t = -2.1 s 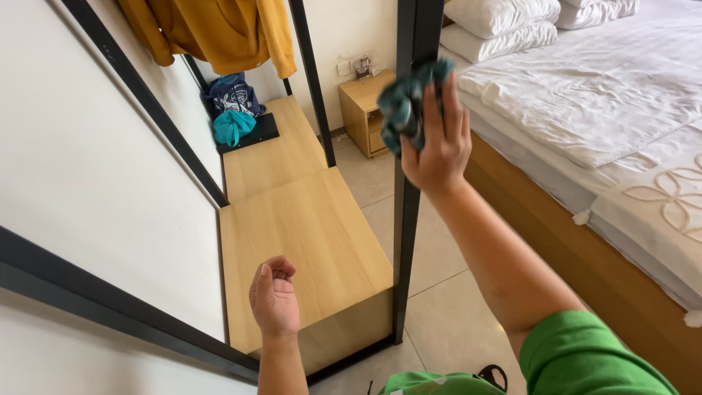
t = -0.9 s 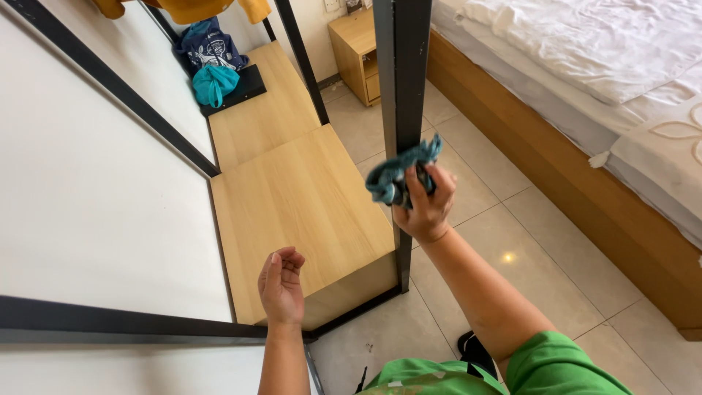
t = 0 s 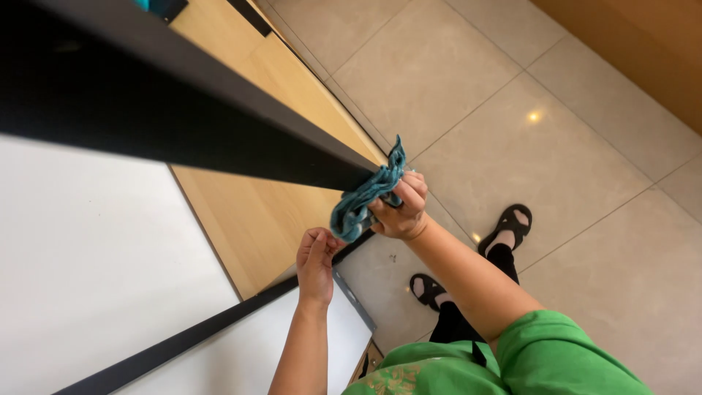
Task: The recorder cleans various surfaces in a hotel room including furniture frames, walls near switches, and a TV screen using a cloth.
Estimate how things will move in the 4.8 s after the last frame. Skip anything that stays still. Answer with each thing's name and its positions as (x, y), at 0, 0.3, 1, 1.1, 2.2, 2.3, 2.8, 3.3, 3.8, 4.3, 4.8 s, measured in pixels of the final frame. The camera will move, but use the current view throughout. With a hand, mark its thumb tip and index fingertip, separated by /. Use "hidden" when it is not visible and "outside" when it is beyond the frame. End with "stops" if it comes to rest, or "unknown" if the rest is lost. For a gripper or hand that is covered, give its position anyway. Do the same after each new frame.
teal checkered cloth: (367, 197) (379, 213) (394, 226) (404, 218) (395, 202) (386, 222) (384, 187) (384, 159) (392, 171) (426, 222) (628, 173)
left hand: (321, 233)/(328, 236) (350, 232)/(346, 218) (373, 233)/(366, 217) (374, 234)/(365, 218) (376, 247)/(357, 245) (378, 241)/(359, 240) (364, 242)/(344, 246) (341, 274)/(340, 281) (340, 285)/(342, 294) (397, 220)/(380, 203) outside/(261, 100)
right hand: (360, 211)/(363, 200) (375, 214)/(379, 212) (403, 217)/(398, 213) (412, 207)/(406, 205) (392, 193)/(389, 194) (386, 206)/(383, 202) (382, 178)/(377, 178) (382, 155)/(378, 155) (390, 163)/(387, 162) (428, 204)/(418, 203) (642, 155)/(648, 54)

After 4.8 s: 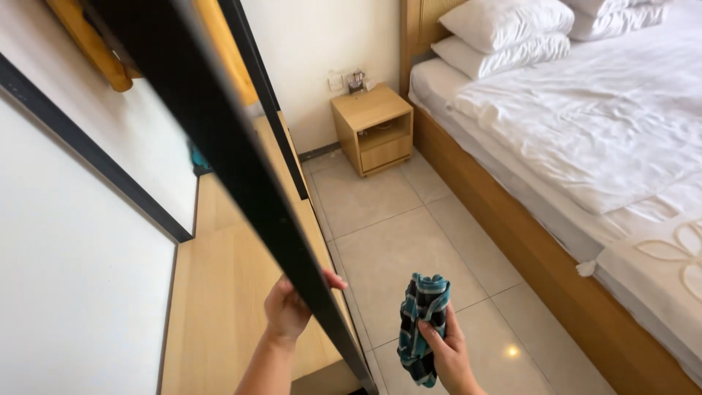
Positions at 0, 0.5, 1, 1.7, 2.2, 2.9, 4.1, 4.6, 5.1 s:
teal checkered cloth: (422, 327) (169, 227) (102, 48) (166, 126) (146, 99) (207, 181) (210, 179) (239, 271) (257, 297)
left hand: (288, 271)/(328, 272) (293, 319)/(320, 305) (260, 293)/(308, 309) (271, 266)/(315, 306) (264, 267)/(312, 308) (271, 266)/(314, 305) (274, 270)/(319, 306) (244, 278)/(281, 291) (236, 279)/(266, 290)
right hand: (423, 320)/(433, 291) (164, 272)/(108, 238) (141, 134)/(77, 79) (170, 180)/(130, 128) (159, 164)/(113, 109) (208, 224)/(163, 187) (210, 205)/(171, 181) (229, 283)/(206, 265) (245, 310)/(228, 285)

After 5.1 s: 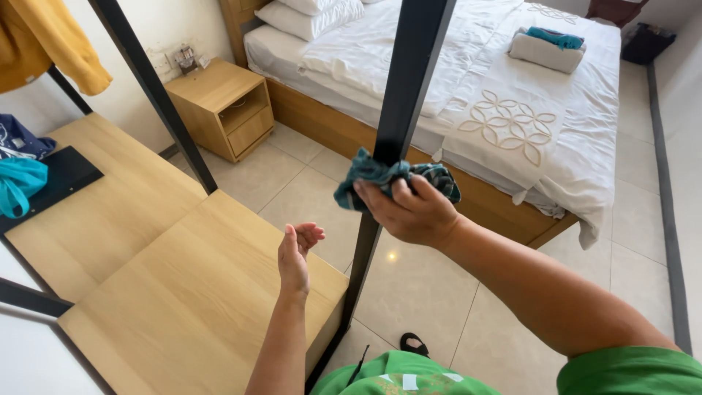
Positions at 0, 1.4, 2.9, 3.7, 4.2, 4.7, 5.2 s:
teal checkered cloth: (389, 179) (408, 192) (326, 291) hidden hidden hidden hidden
left hand: (285, 227)/(312, 226) (288, 281)/(316, 269) outside outside outside outside outside
right hand: (375, 200)/(359, 185) (396, 232)/(388, 217) (320, 325)/(318, 319) unknown

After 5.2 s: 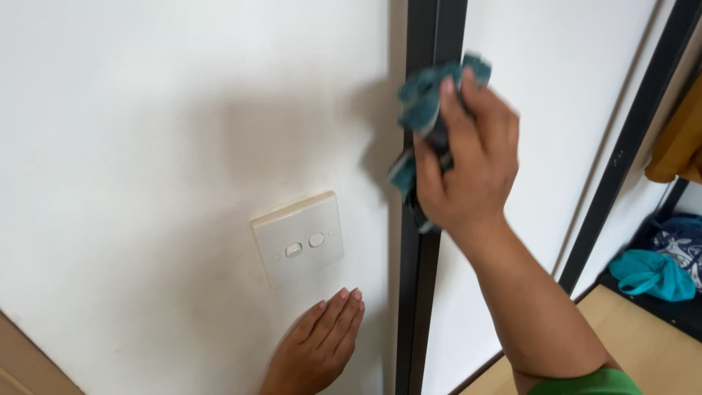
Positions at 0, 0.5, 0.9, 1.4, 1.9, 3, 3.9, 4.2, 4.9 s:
teal checkered cloth: (430, 126) (424, 242) (429, 165) (410, 169) (423, 195) (416, 306) (425, 358) outside outside
left hand: (352, 334)/(358, 302) (350, 328)/(356, 300) (350, 329)/(354, 300) (345, 330)/(350, 300) (346, 329)/(353, 300) (349, 328)/(363, 298) (365, 334)/(372, 304) (373, 341)/(372, 302) outside
right hand: (424, 130)/(444, 87) (424, 254)/(429, 227) (422, 177)/(435, 147) (406, 178)/(420, 139) (420, 212)/(428, 179) (418, 328)/(415, 306) (412, 363)/(434, 353) outside/(426, 392) outside

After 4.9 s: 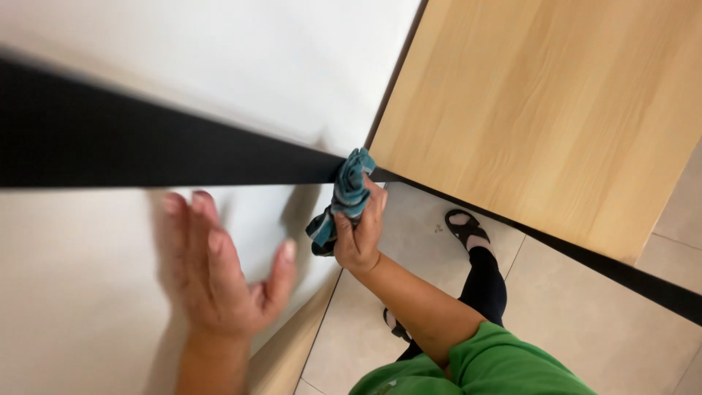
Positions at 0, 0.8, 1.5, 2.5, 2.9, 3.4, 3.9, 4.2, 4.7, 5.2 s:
teal checkered cloth: (343, 200) (379, 204) (392, 211) hidden hidden hidden hidden hidden hidden hidden
left hand: (283, 243)/(214, 226) (362, 238)/(357, 222) (369, 245)/(374, 237) unknown
right hand: (343, 202)/(356, 178) (387, 191)/(391, 180) (397, 193)/(399, 188) unknown

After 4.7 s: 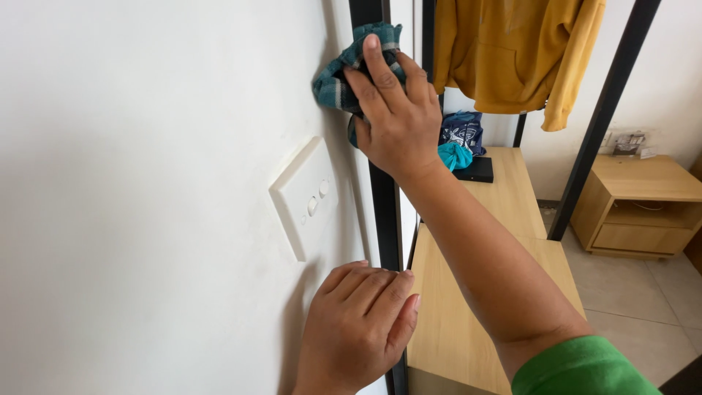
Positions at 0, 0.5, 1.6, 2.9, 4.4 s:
teal checkered cloth: (356, 75) (373, 176) (387, 232) (380, 234) (470, 388)
left hand: (413, 295)/(407, 276) (447, 314)/(423, 283) (408, 278)/(410, 271) (408, 289)/(411, 279) outside
right hand: (364, 103)/(350, 69) (382, 187)/(367, 170) (378, 256)/(368, 240) (374, 258)/(365, 240) outside

